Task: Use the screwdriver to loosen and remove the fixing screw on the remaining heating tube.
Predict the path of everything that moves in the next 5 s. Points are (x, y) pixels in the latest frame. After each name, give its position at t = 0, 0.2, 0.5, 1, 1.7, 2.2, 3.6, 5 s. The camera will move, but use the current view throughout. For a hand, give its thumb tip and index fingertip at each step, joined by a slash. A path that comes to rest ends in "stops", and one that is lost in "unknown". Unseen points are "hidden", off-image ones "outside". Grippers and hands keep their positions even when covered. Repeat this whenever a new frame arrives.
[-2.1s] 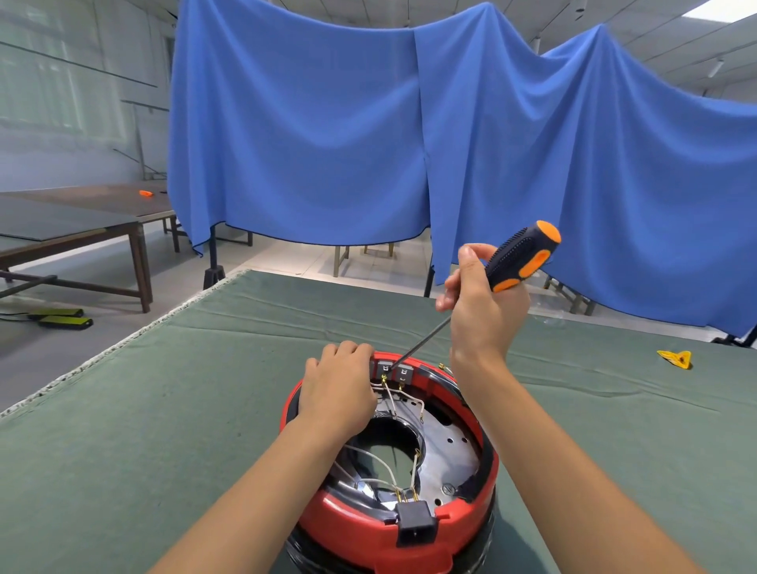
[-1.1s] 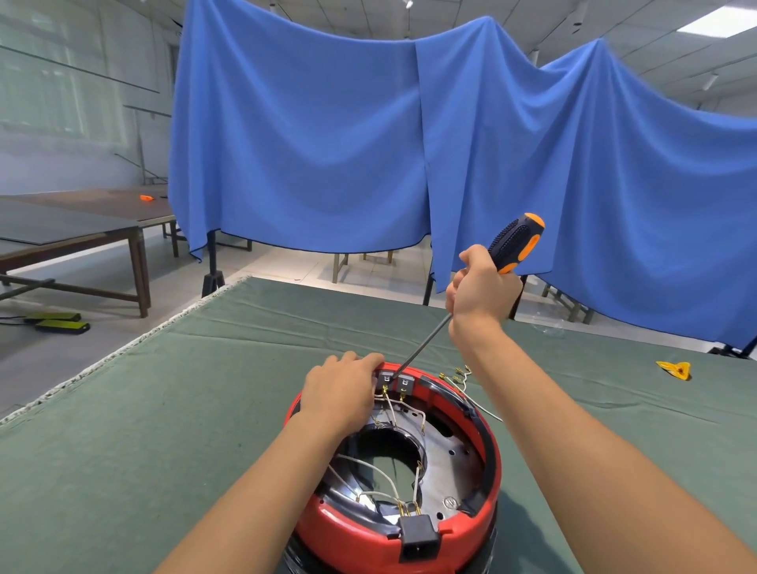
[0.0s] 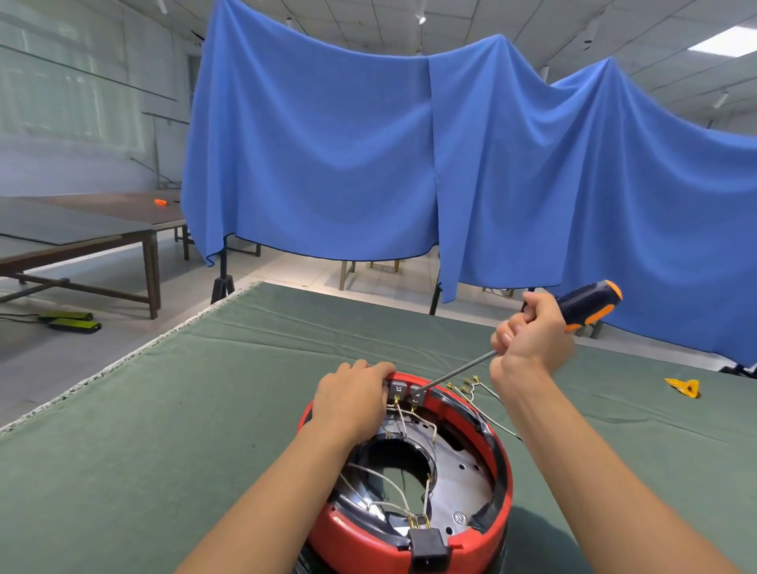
black and orange screwdriver: (532, 329) (532, 340) (536, 347) (527, 332) (485, 349) (534, 346) (508, 306) (517, 321)
right hand: (518, 297)/(534, 324) (525, 310)/(536, 337) (527, 314)/(535, 344) (509, 304)/(521, 334) (472, 324)/(487, 338) (523, 318)/(536, 341) (497, 287)/(510, 306) (510, 299)/(514, 318)

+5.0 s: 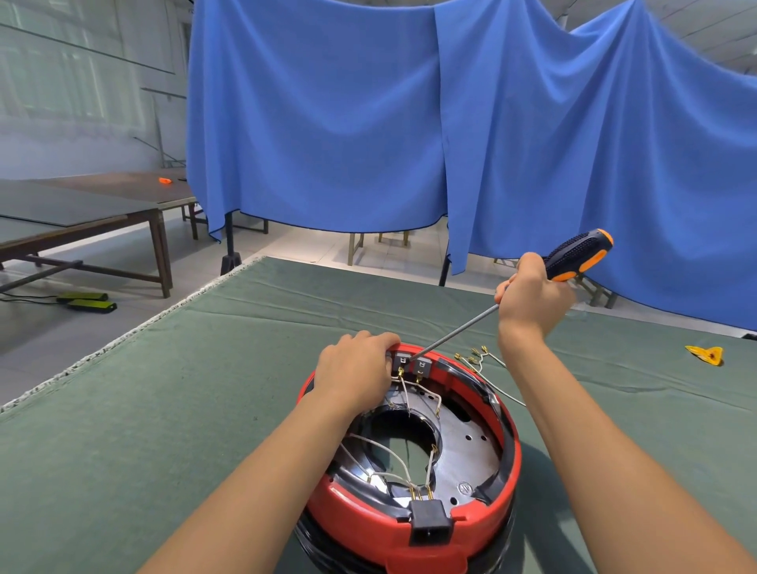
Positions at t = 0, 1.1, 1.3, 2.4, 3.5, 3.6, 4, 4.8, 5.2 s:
black and orange screwdriver: (526, 286) (524, 298) (542, 298) (541, 314) (521, 295) (517, 287) (495, 261) (516, 288) (523, 299)
left hand: (387, 348)/(399, 331) (385, 352)/(397, 331) (380, 360)/(390, 331) (376, 355)/(390, 342) (365, 349)/(379, 347) stops
right hand: (520, 264)/(524, 283) (518, 277)/(523, 289) (539, 273)/(545, 291) (523, 290)/(520, 312) (499, 268)/(501, 292) (493, 262)/(498, 285) (483, 240)/(496, 259) (509, 261)/(513, 277) (509, 277)/(506, 293)

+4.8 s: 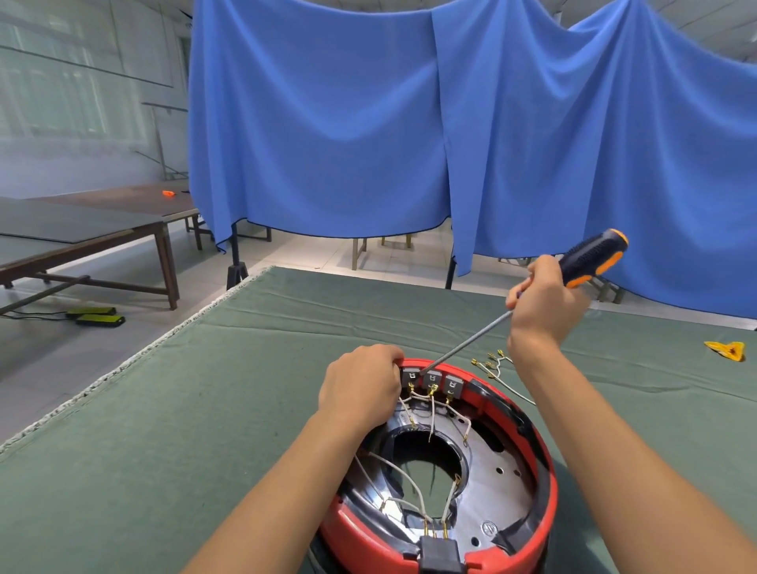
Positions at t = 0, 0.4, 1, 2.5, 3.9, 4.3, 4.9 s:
black and orange screwdriver: (538, 292) (548, 305) (515, 267) (535, 364) (500, 383) (492, 394) (523, 368)
short white wire with brass terminals: (432, 413) (432, 413) (432, 413) (445, 446) (450, 395) (448, 378) (497, 346)
left hand: (385, 356)/(403, 356) (385, 357)/(401, 357) (386, 357)/(403, 357) (422, 398)/(431, 407) (426, 381)/(422, 380) (426, 372)/(422, 372) (402, 367)/(395, 354)
right hand: (529, 265)/(535, 282) (533, 282)/(531, 299) (502, 248)/(513, 265) (492, 346)/(500, 348) (450, 371)/(471, 377) (441, 387)/(453, 384) (519, 367)/(515, 356)

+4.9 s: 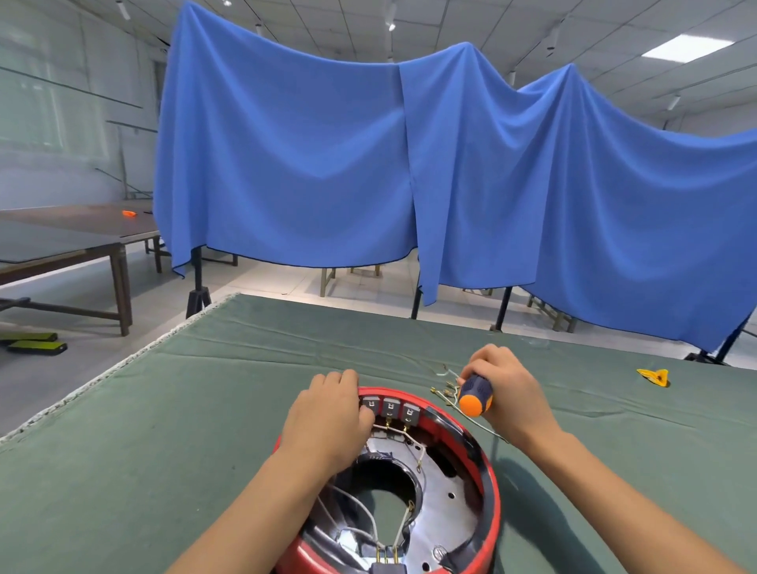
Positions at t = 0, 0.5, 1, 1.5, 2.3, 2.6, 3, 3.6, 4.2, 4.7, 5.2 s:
black and orange screwdriver: (475, 394) (482, 389) (516, 372) (501, 373) (513, 370) (515, 371) (513, 374) (475, 314) (449, 314) (518, 346) (502, 362)
short white wire with brass terminals: (452, 374) (461, 386) (477, 396) hidden hidden hidden hidden hidden hidden hidden hidden
left hand: (363, 395)/(357, 382) (338, 393)/(349, 381) (328, 412)/(342, 380) (332, 400)/(350, 391) (343, 403)/(359, 391) (345, 401)/(361, 388) (346, 400)/(360, 390) (345, 402)/(360, 387) (344, 403)/(361, 389) (346, 402)/(363, 386) (346, 399)/(365, 381)
right hand: (472, 394)/(468, 383) (464, 384)/(461, 376) (496, 348)/(498, 367) (483, 351)/(481, 373) (498, 351)/(497, 368) (500, 351)/(502, 368) (497, 353)/(498, 374) (453, 301)/(453, 322) (433, 301)/(439, 306) (500, 326)/(502, 341) (488, 335)/(483, 354)

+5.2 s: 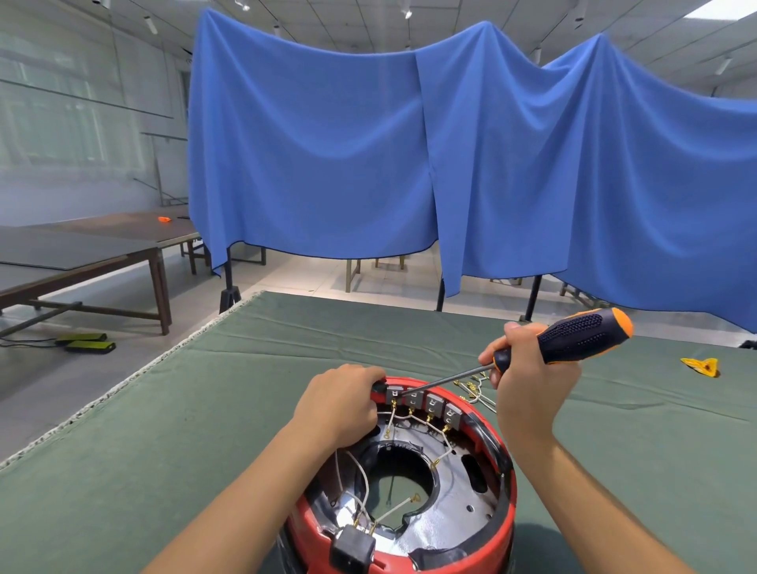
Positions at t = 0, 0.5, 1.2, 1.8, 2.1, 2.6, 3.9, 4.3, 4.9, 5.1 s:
black and orange screwdriver: (523, 354) (512, 327) (520, 326) (506, 318) (501, 307) (506, 311) (473, 377) (480, 378) (519, 335) (516, 365)
red and black electric cooker body: (400, 488) (397, 490) (401, 492) (400, 493) (405, 493) (405, 492) (398, 505) (398, 505) (408, 500) (403, 495)
short white wire with brass terminals: (392, 420) (392, 420) (392, 420) (392, 420) (392, 420) (392, 420) hidden (412, 383) (484, 333) (493, 355)
left hand: (365, 393)/(384, 374) (363, 394)/(382, 379) (365, 393)/(385, 379) (364, 393)/(383, 380) (365, 394)/(384, 384) (367, 394)/(381, 379) (379, 430)/(376, 416) (407, 387)/(406, 400) (409, 393)/(416, 355) (406, 401)/(417, 378)
right hand: (507, 325)/(503, 346) (494, 309)/(495, 329) (502, 303)/(505, 324) (486, 299)/(487, 319) (488, 286)/(493, 302) (492, 291)/(494, 303) (436, 362)/(444, 369) (436, 366)/(447, 377) (483, 325)/(491, 328) (492, 365)/(493, 363)

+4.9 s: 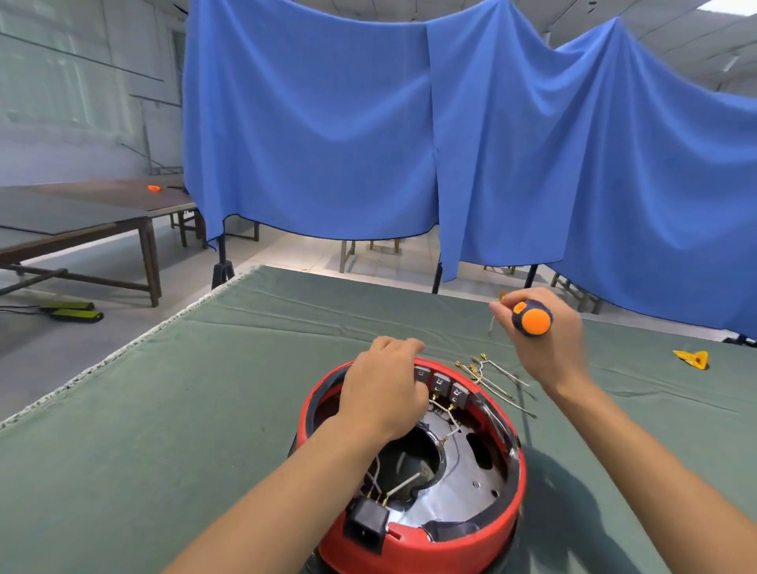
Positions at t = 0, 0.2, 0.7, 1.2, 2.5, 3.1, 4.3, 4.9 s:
black and orange screwdriver: (529, 317) (520, 347) (558, 322) (572, 328) (534, 306) (553, 327) (546, 361) (544, 317)
red and black electric cooker body: (410, 473) (405, 469) (402, 467) (385, 457) stops
short white wire with brass terminals: (494, 314) (499, 336) (520, 383) (520, 383) hidden hidden hidden hidden
left hand: (416, 370)/(423, 333) (413, 379)/(423, 356) (409, 381)/(424, 349) (387, 367)/(379, 348) (399, 375)/(420, 371) stops
right hand: (492, 306)/(501, 309) (496, 347)/(498, 344) (517, 297)/(521, 322) (551, 302)/(537, 322) (517, 287)/(519, 308) (532, 306)/(531, 323) (523, 333)/(512, 355) (527, 298)/(524, 322)

